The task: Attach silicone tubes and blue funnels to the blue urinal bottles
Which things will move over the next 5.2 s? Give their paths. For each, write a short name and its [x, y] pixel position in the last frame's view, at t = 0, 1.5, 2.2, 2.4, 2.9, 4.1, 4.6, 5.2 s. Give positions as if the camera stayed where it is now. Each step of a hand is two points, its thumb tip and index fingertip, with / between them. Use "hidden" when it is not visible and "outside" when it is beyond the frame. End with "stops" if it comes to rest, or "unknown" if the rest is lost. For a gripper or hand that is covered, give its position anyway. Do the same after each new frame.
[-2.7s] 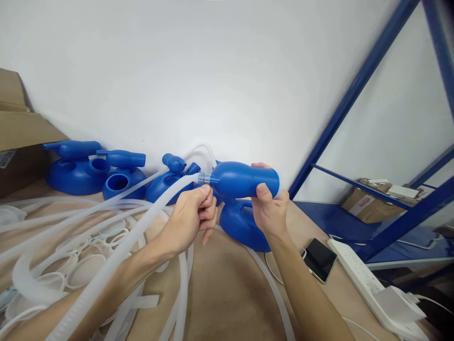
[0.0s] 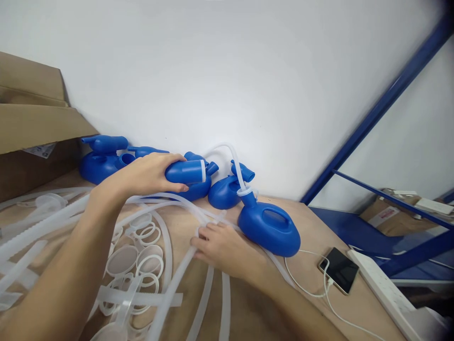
blue funnel with handle: [184, 172] [186, 177] [191, 179] [192, 180] [187, 149] [235, 199] [241, 208] [240, 190]
translucent corrugated tube: [46, 224] [53, 223] [64, 221] [66, 220] [69, 221] [116, 224] [120, 197] [137, 139]
translucent lid with strap: [150, 260] [150, 260] [149, 264] [156, 255] [241, 179] [262, 192] [273, 192] [267, 190]
left hand: [191, 186]/[186, 166] [192, 192]/[190, 168] [197, 194]/[193, 172] [198, 194]/[193, 173] [200, 165]/[185, 144] [246, 217]/[234, 200] [252, 203]/[238, 198] [239, 202]/[240, 171]
right hand: [194, 255]/[195, 245] [168, 258]/[157, 248] [145, 274]/[150, 267] [155, 250]/[155, 251] [245, 176]/[244, 164] [255, 191]/[251, 147] [263, 191]/[249, 157] [263, 174]/[253, 152]

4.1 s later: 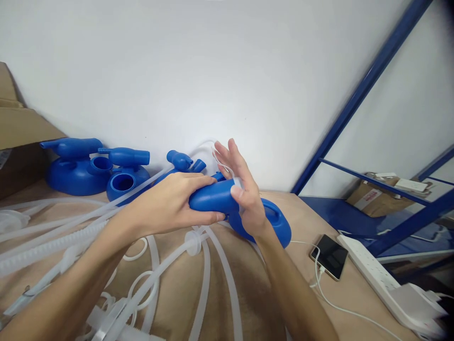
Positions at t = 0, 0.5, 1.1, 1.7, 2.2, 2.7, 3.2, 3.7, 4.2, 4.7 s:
blue funnel with handle: [213, 197] [219, 207] [221, 187] [212, 193] [212, 189] [214, 193] [216, 191] [215, 193] [218, 201] [219, 205]
translucent corrugated tube: [57, 243] [58, 209] [84, 136] [67, 101] [77, 83] [78, 86] [90, 95] [78, 92] [73, 81] [74, 65]
translucent lid with strap: [238, 188] [248, 186] [249, 185] [248, 191] [252, 186] [253, 191] [253, 196] [254, 202] [254, 206] [255, 212]
left hand: [227, 216]/[216, 198] [230, 200]/[220, 195] [221, 200]/[221, 166] [221, 210]/[214, 177] [221, 206]/[213, 168] [228, 211]/[223, 176] [226, 207]/[223, 171] [227, 212]/[228, 174] [228, 218]/[227, 181] [224, 223]/[231, 185]
right hand: [230, 187]/[226, 138] [240, 186]/[223, 150] [244, 168]/[234, 145] [239, 191]/[233, 139] [233, 176]/[232, 147] [237, 171]/[226, 155] [236, 172]/[228, 168] [243, 177]/[228, 170] [239, 185]/[242, 180] [238, 189]/[237, 184]

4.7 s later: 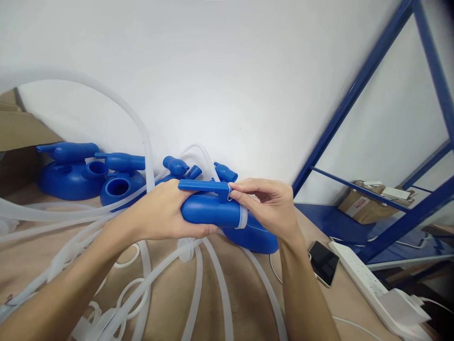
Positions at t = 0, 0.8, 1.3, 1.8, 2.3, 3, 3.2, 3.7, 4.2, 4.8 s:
blue funnel with handle: [211, 209] [216, 202] [238, 178] [285, 191] [312, 195] [287, 193] [293, 194] [267, 174] [293, 174] [364, 169]
blue urinal bottle: [254, 236] [254, 236] [254, 236] [254, 236] [254, 236] [254, 236] [254, 236] [256, 227] [278, 220] [305, 184]
translucent corrugated tube: [82, 81] [91, 96] [85, 111] [144, 141] [170, 155] [176, 176] [181, 179] [167, 191] [171, 189] [267, 147]
translucent lid with strap: [243, 216] [244, 212] [271, 177] [299, 189] [319, 188] [301, 189] [306, 189] [267, 161] [288, 161] [386, 173]
left hand: [216, 227]/[224, 190] [221, 220]/[222, 184] [217, 202]/[206, 170] [219, 194]/[226, 189] [238, 202]/[230, 201] [219, 196]/[224, 192] [221, 199]/[225, 192] [243, 179]/[233, 188] [273, 183]/[260, 191] [250, 154]/[241, 149]
right hand: [229, 195]/[228, 190] [227, 183]/[225, 182] [243, 188]/[249, 149] [292, 181]/[269, 167] [294, 188]/[293, 154] [281, 190]/[298, 151] [283, 188]/[303, 148] [263, 220]/[258, 212] [273, 203]/[274, 202] [329, 175]/[324, 178]

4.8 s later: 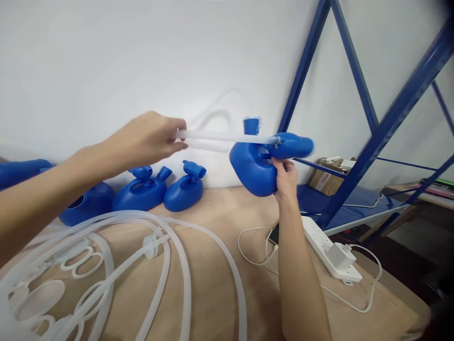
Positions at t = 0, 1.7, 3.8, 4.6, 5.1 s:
blue funnel with handle: [292, 146] [257, 187] stops
blue urinal bottle: [254, 167] [252, 202] stops
translucent corrugated tube: [202, 138] [228, 175] stops
translucent lid with strap: [313, 147] [264, 188] stops
blue urinal bottle: [183, 194] [183, 194] [184, 204] [185, 217] [186, 217]
blue funnel with handle: [194, 170] [194, 170] [203, 185] [194, 191] [195, 192]
left hand: [187, 147]/[183, 143] [79, 293]/[110, 265] unknown
right hand: [274, 156]/[274, 159] [185, 201]/[191, 189] [199, 201]/[207, 173] [187, 200]/[195, 186] [188, 200]/[193, 188]

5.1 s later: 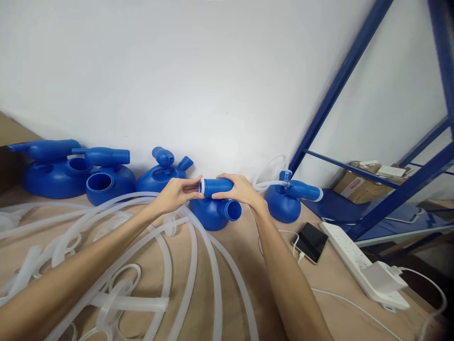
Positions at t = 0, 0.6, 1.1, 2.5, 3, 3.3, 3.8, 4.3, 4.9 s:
blue urinal bottle: [212, 213] [213, 212] [215, 213] [222, 210] [221, 209] [221, 210] [226, 217] stops
white plastic ring: [202, 187] [204, 187] [208, 188] hidden hidden hidden [205, 209] [207, 206] [208, 203]
right hand: [211, 195]/[215, 182] [211, 195]/[215, 181] [214, 195]/[217, 183] [219, 180]/[233, 163] [237, 180]/[226, 179] [232, 183]/[225, 181] [232, 188]/[225, 185] [235, 174]/[225, 193] [230, 178]/[231, 194]

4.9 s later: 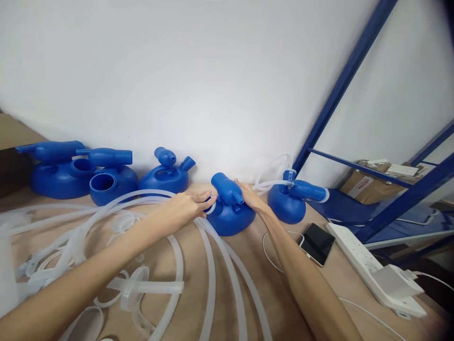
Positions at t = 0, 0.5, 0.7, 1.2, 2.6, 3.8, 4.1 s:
translucent corrugated tube with cap: [135, 287] [135, 287] [135, 287] [135, 287] [162, 222] [198, 204] [199, 201]
left hand: [201, 208]/[218, 203] [203, 210]/[216, 193] [204, 208]/[218, 191] [206, 209]/[218, 188] [153, 234]/[172, 194] [195, 215]/[207, 190] [199, 211]/[203, 188]
right hand: [233, 178]/[233, 195] [233, 184]/[225, 191] [233, 187]/[227, 193] [234, 186]/[227, 192] [236, 190]/[232, 198] [230, 214]/[223, 194] [226, 212]/[223, 190]

